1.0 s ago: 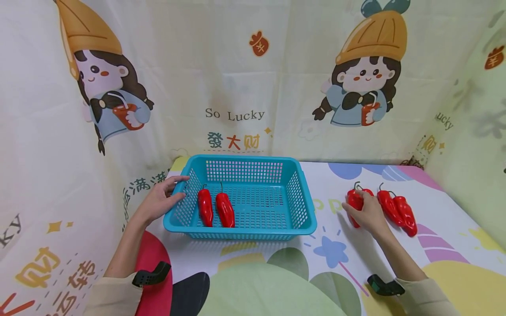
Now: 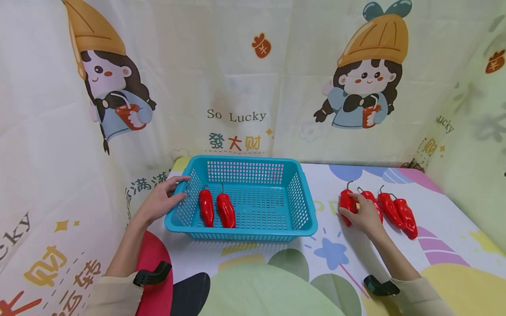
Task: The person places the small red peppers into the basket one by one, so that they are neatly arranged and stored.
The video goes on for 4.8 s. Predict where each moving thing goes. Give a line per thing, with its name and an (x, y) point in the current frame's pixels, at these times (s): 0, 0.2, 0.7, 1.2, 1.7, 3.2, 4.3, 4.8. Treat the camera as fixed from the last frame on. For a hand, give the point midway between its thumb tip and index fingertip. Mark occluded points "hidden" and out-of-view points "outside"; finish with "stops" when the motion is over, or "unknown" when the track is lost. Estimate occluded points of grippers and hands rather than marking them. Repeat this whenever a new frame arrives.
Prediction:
small red pepper: (347, 206) (346, 205) (344, 199) (339, 193) (330, 185) (291, 181) (263, 189) (256, 195)
right hand: (348, 207) (348, 206) (345, 199) (341, 193) (331, 186) (292, 180) (261, 188) (253, 195)

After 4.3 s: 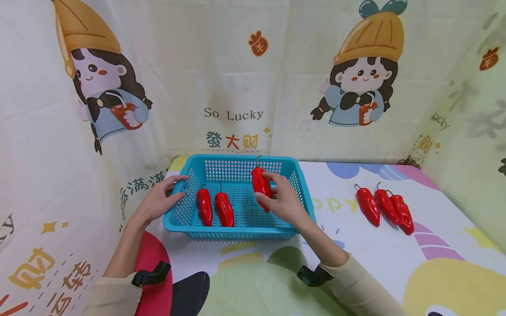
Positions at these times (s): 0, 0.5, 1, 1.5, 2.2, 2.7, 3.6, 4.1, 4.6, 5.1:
small red pepper: (262, 188) (254, 194) (247, 201) (246, 203) (237, 210) stops
right hand: (259, 187) (251, 193) (244, 200) (242, 201) (240, 207) (240, 203) (248, 190) (264, 187) (282, 186) (293, 188)

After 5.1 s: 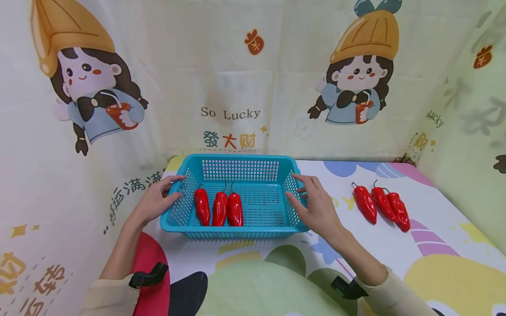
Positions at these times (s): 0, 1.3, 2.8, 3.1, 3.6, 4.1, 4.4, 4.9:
right hand: (291, 187) (322, 189) (354, 193) (358, 194) (362, 195) (364, 196) (363, 199) (363, 200)

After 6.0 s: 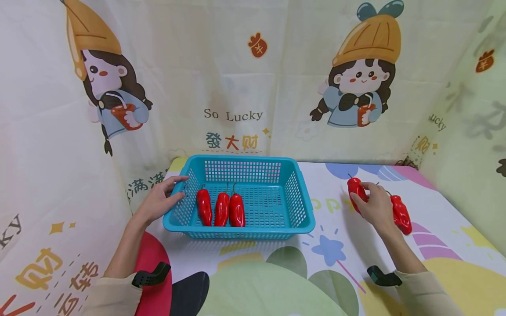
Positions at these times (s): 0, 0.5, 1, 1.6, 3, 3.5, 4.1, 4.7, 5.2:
small red pepper: (357, 194) (350, 189) (343, 187) (337, 183) (302, 181) (286, 186) (272, 194) (266, 200) (264, 202)
right hand: (359, 193) (351, 187) (345, 183) (339, 180) (304, 178) (285, 182) (270, 190) (264, 194) (261, 196)

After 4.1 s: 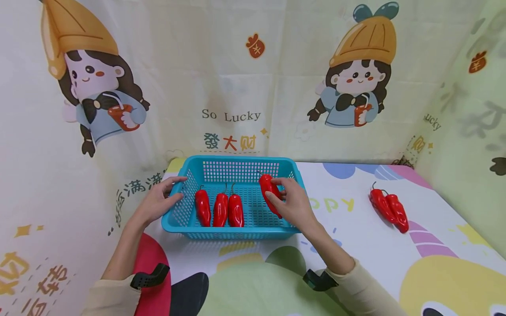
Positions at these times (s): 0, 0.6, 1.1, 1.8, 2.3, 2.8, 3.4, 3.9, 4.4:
small red pepper: (271, 194) (265, 200) (263, 202) (253, 212) stops
right hand: (269, 190) (263, 194) (260, 197) (256, 207) (258, 200) (268, 189) (283, 185) (302, 184) (312, 188)

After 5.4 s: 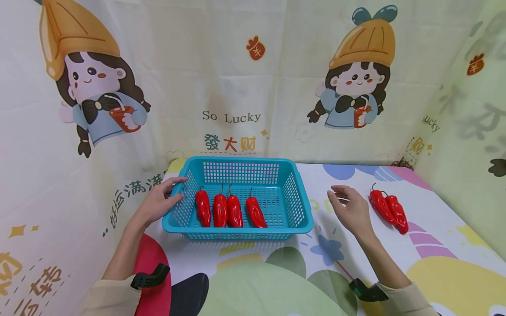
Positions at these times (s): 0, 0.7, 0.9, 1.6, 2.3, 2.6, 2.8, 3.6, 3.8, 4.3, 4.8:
small red pepper: (381, 206) (381, 206) (381, 206) (381, 206) (379, 198) (379, 198) (377, 198) (373, 200) (370, 201) stops
right hand: (333, 192) (350, 193) (357, 194) (371, 195) (379, 194) (379, 197) (378, 198) (375, 202) (374, 202) stops

